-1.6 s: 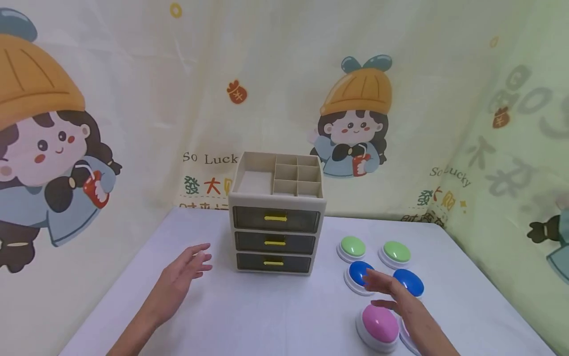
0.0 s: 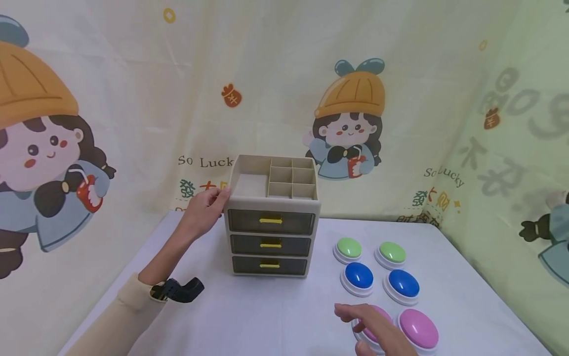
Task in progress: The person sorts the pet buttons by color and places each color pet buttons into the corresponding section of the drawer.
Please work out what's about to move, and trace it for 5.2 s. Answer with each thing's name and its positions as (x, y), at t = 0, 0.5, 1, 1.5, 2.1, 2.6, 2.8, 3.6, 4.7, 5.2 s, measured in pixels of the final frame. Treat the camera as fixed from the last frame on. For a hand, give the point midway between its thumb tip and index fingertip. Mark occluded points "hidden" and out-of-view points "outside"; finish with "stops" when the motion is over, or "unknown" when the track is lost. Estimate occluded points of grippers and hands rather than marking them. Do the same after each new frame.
translucent drawer with yellow handle: (270, 222) (270, 222) (270, 222) (270, 222) (270, 222) (271, 221) (270, 222) (270, 245) (270, 254) (270, 254)
right hand: (339, 320) (312, 278) (293, 257) (281, 241) (274, 228) (272, 225) (273, 227) (269, 265) (254, 315) (279, 313)

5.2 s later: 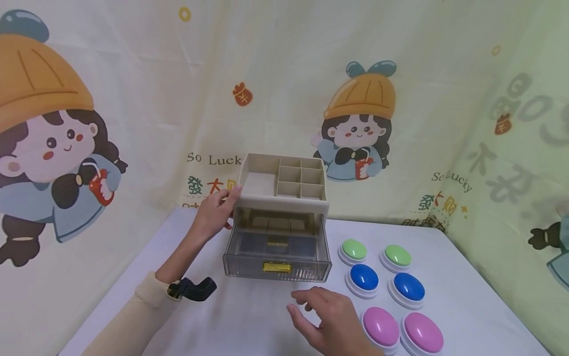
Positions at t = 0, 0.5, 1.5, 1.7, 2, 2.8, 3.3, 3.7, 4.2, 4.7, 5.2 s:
right hand: (286, 308) (317, 302) (344, 251) (346, 247) (350, 246) (355, 244) (356, 245) (356, 249) (355, 252) (356, 252) (355, 243)

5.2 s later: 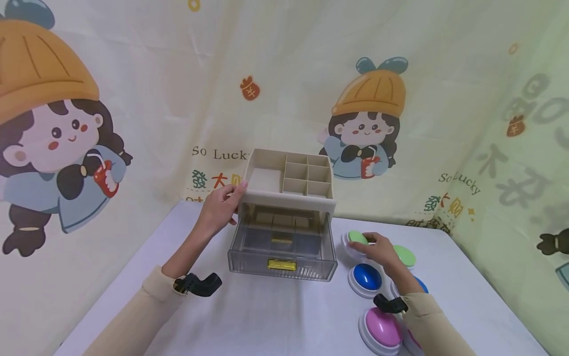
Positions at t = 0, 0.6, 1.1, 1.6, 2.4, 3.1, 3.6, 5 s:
green pet button: (357, 242) (355, 239) (357, 237) (363, 236) (344, 230) (305, 229) (284, 232) (263, 245)
right hand: (358, 242) (357, 237) (361, 235) (364, 233) (346, 227) (306, 226) (281, 233) (266, 232)

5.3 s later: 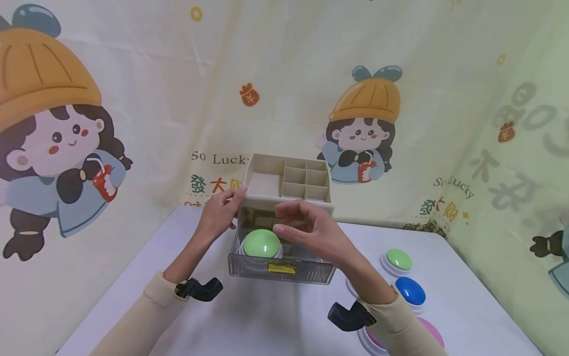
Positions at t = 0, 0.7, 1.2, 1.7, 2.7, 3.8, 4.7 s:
right hand: (276, 222) (310, 218) (334, 219) (351, 224) (367, 234) (388, 249) (405, 257)

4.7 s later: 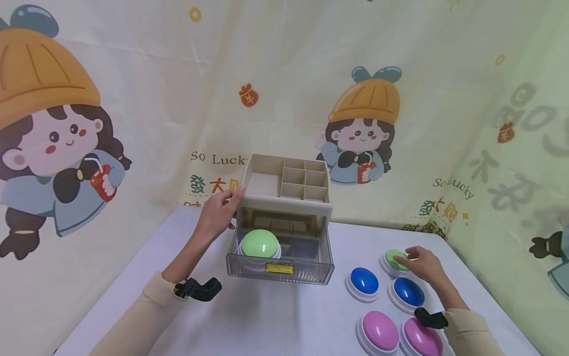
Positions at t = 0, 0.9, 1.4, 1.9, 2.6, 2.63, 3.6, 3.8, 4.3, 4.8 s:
green pet button: (396, 261) (396, 260) (396, 259) (399, 255) (397, 258) (396, 259) (381, 244) (376, 240) (360, 232) (345, 234)
right hand: (404, 258) (400, 263) (403, 258) (405, 254) (401, 257) (400, 257) (386, 243) (380, 238) (363, 229) (348, 230)

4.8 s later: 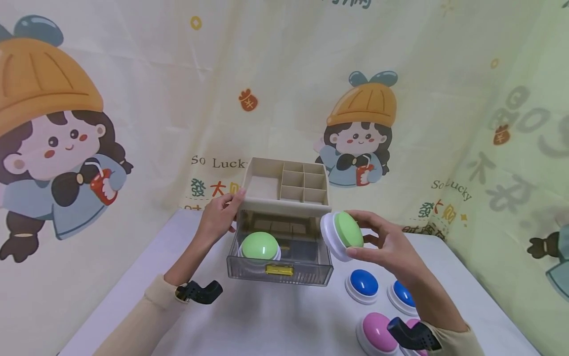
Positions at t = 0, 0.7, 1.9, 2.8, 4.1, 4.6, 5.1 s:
green pet button: (343, 234) (319, 232) (307, 257) stops
right hand: (346, 231) (322, 230) (324, 238) (336, 260) (297, 311) (292, 297) (286, 287)

